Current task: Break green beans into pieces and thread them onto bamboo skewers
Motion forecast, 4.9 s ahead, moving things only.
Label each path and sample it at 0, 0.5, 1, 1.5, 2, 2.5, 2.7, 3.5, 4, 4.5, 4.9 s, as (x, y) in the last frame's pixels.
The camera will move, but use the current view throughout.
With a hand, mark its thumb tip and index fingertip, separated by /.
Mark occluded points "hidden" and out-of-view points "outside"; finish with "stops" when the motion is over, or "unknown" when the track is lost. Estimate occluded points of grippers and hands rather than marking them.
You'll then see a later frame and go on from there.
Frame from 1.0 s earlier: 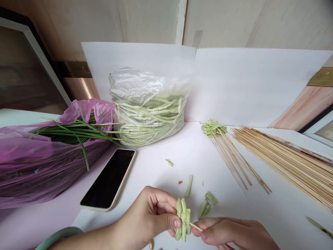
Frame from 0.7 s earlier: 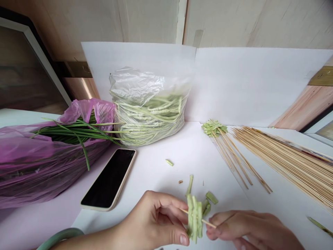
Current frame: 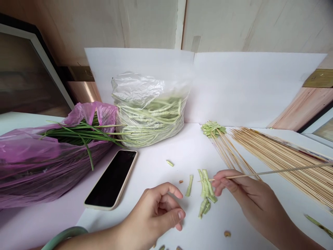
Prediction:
bamboo skewer with bean pieces: (255, 174) (244, 146) (247, 152) (244, 155) (248, 153) (253, 161) (246, 177) (240, 205) stops
pale green bean piece: (202, 184) (195, 183) (192, 183) (190, 184) (192, 184) (200, 176) (191, 191) (180, 203) (178, 198) stops
slender green bean piece: (189, 185) (189, 185) (189, 185) (189, 185) (190, 184) (197, 176) (188, 191) (179, 197) (177, 196) (174, 193) (174, 194)
left hand: (190, 211)/(182, 202) (183, 214)/(181, 206) (182, 217)/(179, 210) (183, 217)/(180, 211) (181, 214)/(180, 209) (182, 205)/(179, 206) (182, 193)/(181, 197) (185, 202)/(182, 199) (179, 194)/(176, 195) (184, 204)/(171, 193) (185, 203)/(172, 194)
right hand: (224, 176)/(218, 189) (207, 171)/(202, 181) (208, 173)/(201, 180) (206, 174)/(203, 190) (207, 173)/(204, 187) (223, 167)/(216, 176) (215, 181)/(208, 191) (211, 198)/(200, 199) (207, 193)/(204, 201) (205, 188)/(204, 200) (206, 189)/(204, 199)

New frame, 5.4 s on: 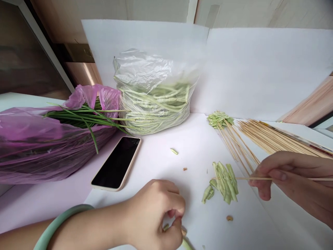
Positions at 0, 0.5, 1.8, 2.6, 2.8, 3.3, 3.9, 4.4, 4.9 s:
bamboo skewer with bean pieces: (276, 179) (275, 181) (255, 194) (256, 196) (254, 197) (253, 197) (252, 199) (252, 200) (269, 184)
pale green bean piece: (223, 181) (218, 183) (193, 180) (192, 182) (191, 183) (189, 184) (188, 186) (187, 187) (206, 186)
slender green bean piece: (217, 178) (214, 181) (189, 177) (188, 179) (187, 181) (186, 182) (184, 183) (184, 183) (202, 183)
short green bean piece: hidden hidden (180, 175) (180, 178) (181, 179) (180, 180) (180, 182) (180, 184) (198, 182)
left hand: (174, 229)/(169, 229) outside (186, 176)/(183, 179) (187, 179)/(183, 182) (188, 181)/(184, 185) (191, 183)/(184, 186) (189, 185)/(185, 188) (190, 187)/(186, 190) (191, 187)/(192, 191)
right hand: (263, 168)/(258, 177) (258, 169)/(251, 176) (231, 183)/(225, 190) (229, 186)/(224, 194) (229, 190)/(224, 196) (226, 189)/(223, 196) (224, 186)/(218, 198) (224, 188)/(218, 200) (257, 169)/(251, 192)

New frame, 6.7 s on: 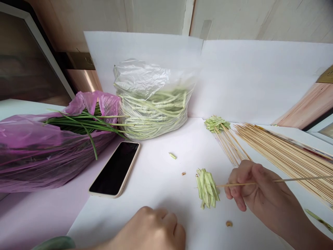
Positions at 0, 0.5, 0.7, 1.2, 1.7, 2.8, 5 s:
bamboo skewer with bean pieces: (268, 181) (259, 187) (255, 189) (253, 190) (253, 192) (248, 199) (230, 210)
pale green bean piece: (207, 188) (199, 193) (196, 193) (194, 192) (194, 193) (186, 196) (178, 193)
slender green bean piece: (203, 187) (195, 191) (192, 192) (190, 189) (190, 190) (183, 192) (176, 193)
short green bean piece: (199, 187) (190, 193) (187, 192) (186, 190) (186, 191) (180, 192) (166, 192)
thin green bean piece: hidden (180, 200) (180, 193) (181, 189) (181, 192) (177, 193) (162, 191)
right hand: (253, 164)/(243, 186) (241, 172)/(232, 198) (239, 175)/(228, 198) (235, 174)/(224, 195) (236, 176)/(225, 198) (225, 185)/(217, 202) unknown

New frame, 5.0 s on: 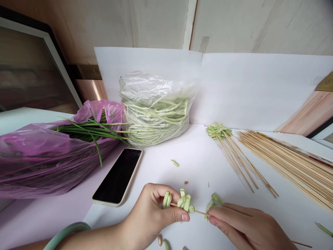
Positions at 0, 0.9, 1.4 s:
bamboo skewer with bean pieces: (234, 221) (231, 217) (236, 213)
pale green bean piece: (181, 202) (182, 200) (185, 193)
slender green bean piece: (180, 202) (178, 194) (180, 190)
short green bean piece: (169, 201) (170, 195) (175, 187)
thin green bean piece: (165, 200) (167, 194) (171, 186)
left hand: (195, 218)/(183, 214) (189, 197)/(179, 199) (182, 189)/(182, 189)

